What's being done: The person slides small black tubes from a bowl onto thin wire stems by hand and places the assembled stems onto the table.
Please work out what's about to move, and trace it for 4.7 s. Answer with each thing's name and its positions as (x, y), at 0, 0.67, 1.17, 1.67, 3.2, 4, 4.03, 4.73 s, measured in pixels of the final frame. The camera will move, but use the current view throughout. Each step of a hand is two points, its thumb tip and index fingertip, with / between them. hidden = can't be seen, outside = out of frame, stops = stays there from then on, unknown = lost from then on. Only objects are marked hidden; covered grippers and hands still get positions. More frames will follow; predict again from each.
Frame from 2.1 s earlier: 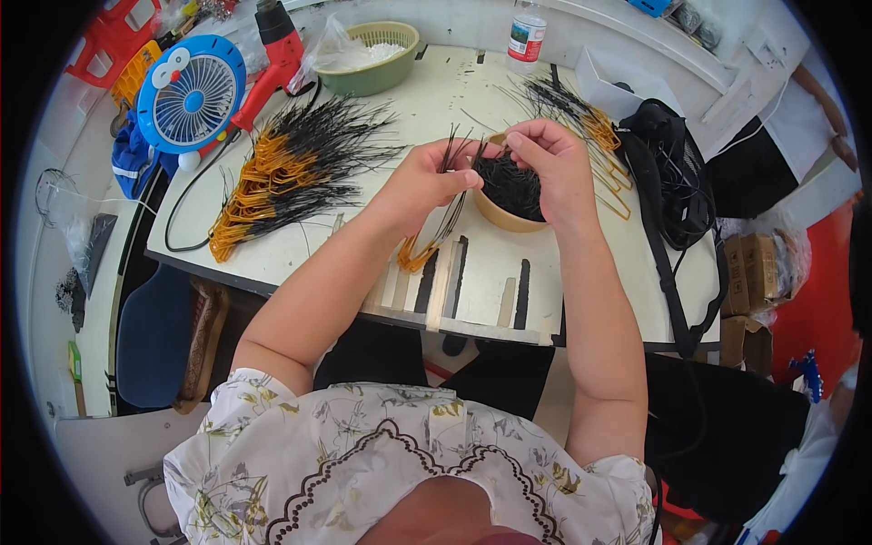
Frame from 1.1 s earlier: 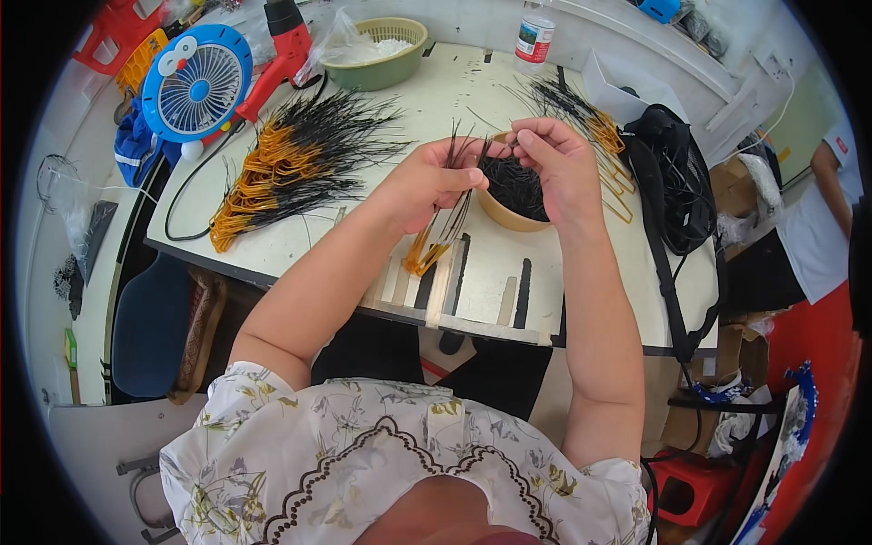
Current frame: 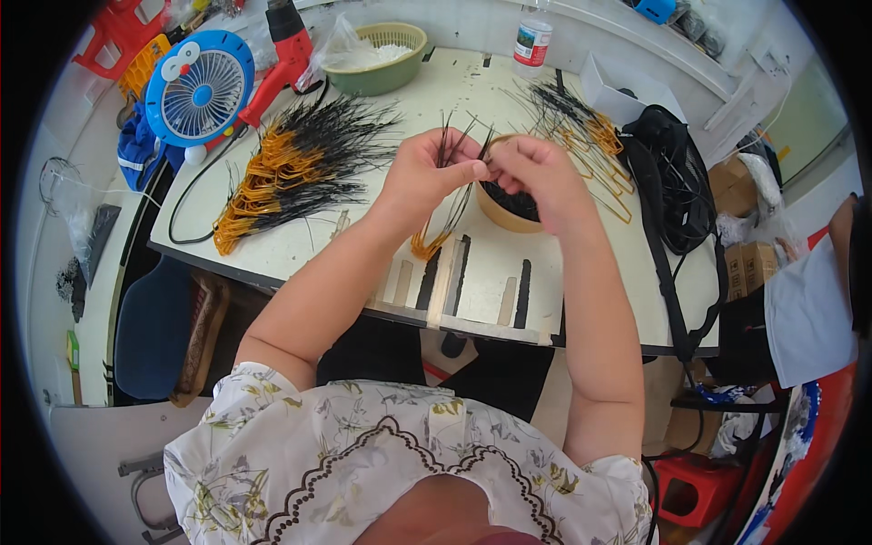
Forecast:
left hand: (482, 169)/(476, 156) (480, 186)/(488, 156) (484, 196)/(496, 164) (485, 197)/(497, 164) (483, 183)/(492, 156) (484, 190)/(492, 162) (484, 190)/(492, 163) (487, 196)/(500, 169)
right hand: (495, 156)/(496, 158) (522, 167)/(518, 160) (511, 150)/(513, 127) unknown

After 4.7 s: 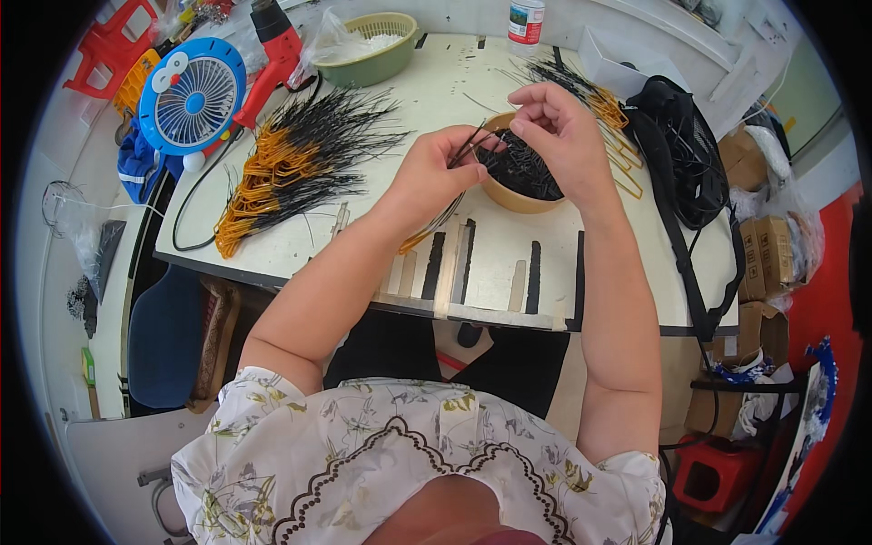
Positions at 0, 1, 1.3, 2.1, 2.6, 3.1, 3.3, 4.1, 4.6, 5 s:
left hand: (489, 177)/(500, 148) (484, 170)/(491, 150) (487, 164)/(488, 146) (482, 153)/(482, 146) (476, 147)/(474, 141) (481, 159)/(485, 142) (482, 158)/(487, 138) (484, 164)/(490, 147) (482, 158)/(484, 145) (479, 151)/(476, 141)
right hand: (517, 124)/(513, 104) (510, 137)/(506, 105) (503, 148)/(503, 137) (527, 175)/(528, 167) (509, 173)/(512, 166) (531, 168)/(529, 161) (525, 138)/(528, 136) (505, 125)/(509, 112) (503, 135)/(502, 109) (503, 133)/(499, 118)

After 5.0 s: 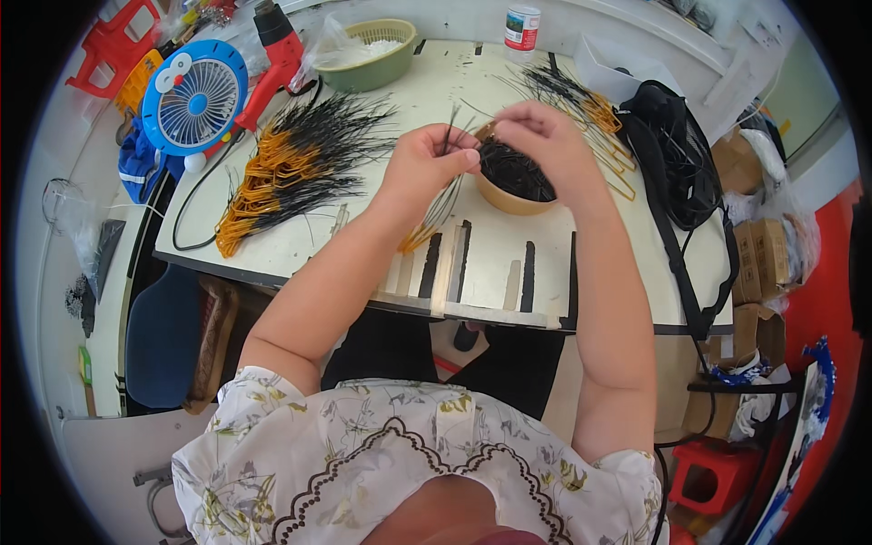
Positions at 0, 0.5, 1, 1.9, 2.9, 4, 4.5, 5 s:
bunch of black and orange wire stems: (441, 195) (442, 196) (442, 196) (443, 198) (445, 170) (455, 174) (480, 167) (452, 156)
left hand: (477, 155)/(474, 145) (474, 157)/(473, 150) (477, 159)/(474, 150) (482, 168)/(482, 156) (446, 109)/(442, 105) (483, 135)/(482, 134) (478, 159)/(474, 169) (470, 121)/(477, 149)
right hand: (500, 137)/(497, 122) (522, 181)/(517, 176) (511, 130)/(508, 124) (498, 138)/(502, 138) (456, 160)/(453, 170) (504, 113)/(492, 111) (560, 92)/(548, 92) (525, 96)/(515, 89)

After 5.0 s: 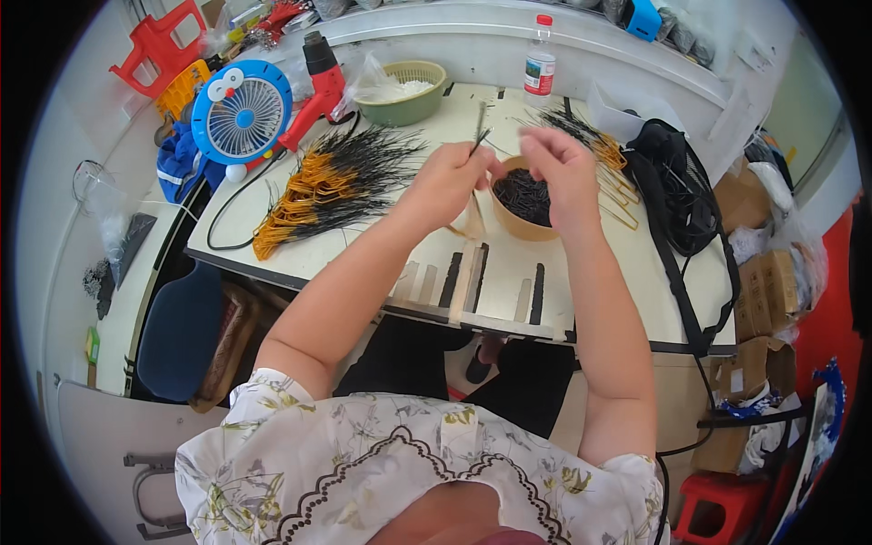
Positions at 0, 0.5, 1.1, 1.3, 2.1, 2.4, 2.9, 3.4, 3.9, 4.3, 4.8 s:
bunch of black and orange wire stems: (473, 184) (498, 193) (490, 189) (492, 191) (467, 197) (465, 197) (466, 197) (464, 194) (472, 201) stops
left hand: (488, 154)/(494, 179) (477, 156)/(488, 135) (516, 166)/(516, 159) (519, 172)/(518, 166) (494, 177)/(495, 170) (495, 180)/(497, 174) (491, 184)/(494, 177) (491, 175)/(491, 170) (501, 187)/(497, 182) stops
right hand: (534, 134)/(526, 128) (522, 143)/(526, 150) (526, 146)/(525, 145) (529, 145)/(527, 144) (529, 191)/(531, 186) (536, 149)/(535, 157) (531, 152)/(533, 162) (529, 168)/(532, 170) (508, 179)/(513, 183) (551, 196)/(557, 195) (537, 166)/(543, 163)

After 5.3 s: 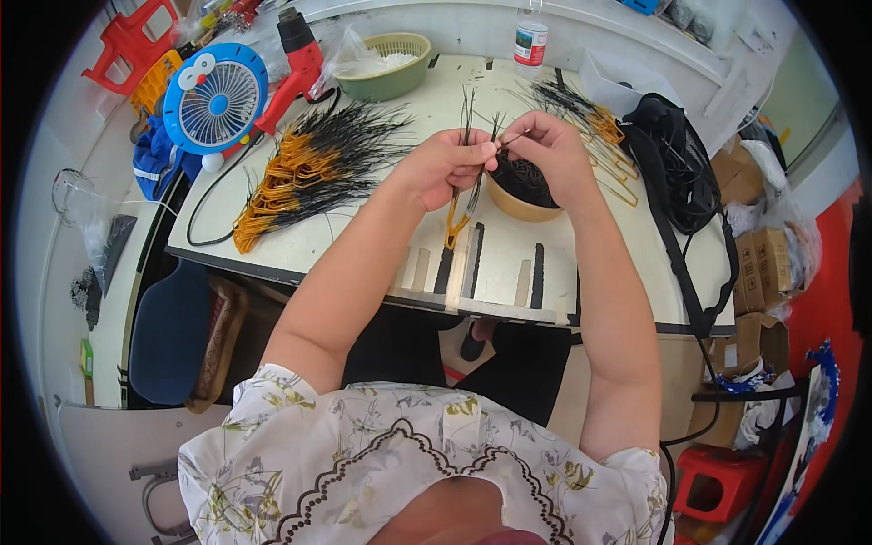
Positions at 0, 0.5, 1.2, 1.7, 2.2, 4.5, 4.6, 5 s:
left hand: (491, 145)/(490, 147) (497, 161)/(494, 159) (499, 161)/(496, 159) (493, 157)/(488, 154) (493, 161)/(489, 158) (500, 163)/(493, 157) unknown
right hand: (509, 142)/(507, 137) (532, 119)/(530, 118) (520, 134)/(520, 135) (539, 154)/(543, 154) (527, 135)/(526, 124) (526, 123)/(525, 116) stops

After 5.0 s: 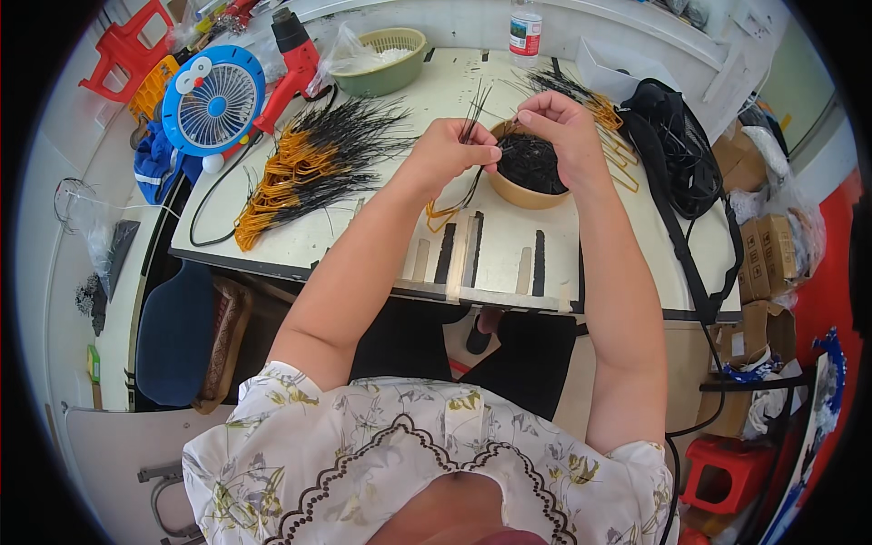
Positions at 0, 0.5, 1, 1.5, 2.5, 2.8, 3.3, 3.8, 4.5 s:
right hand: (524, 114)/(522, 107) (524, 115)/(522, 108) (524, 115)/(523, 108) (524, 115)/(523, 108) (527, 111)/(525, 116) (524, 115)/(524, 119) (511, 131)/(513, 136) (538, 153)/(541, 150) (529, 160)/(528, 151)

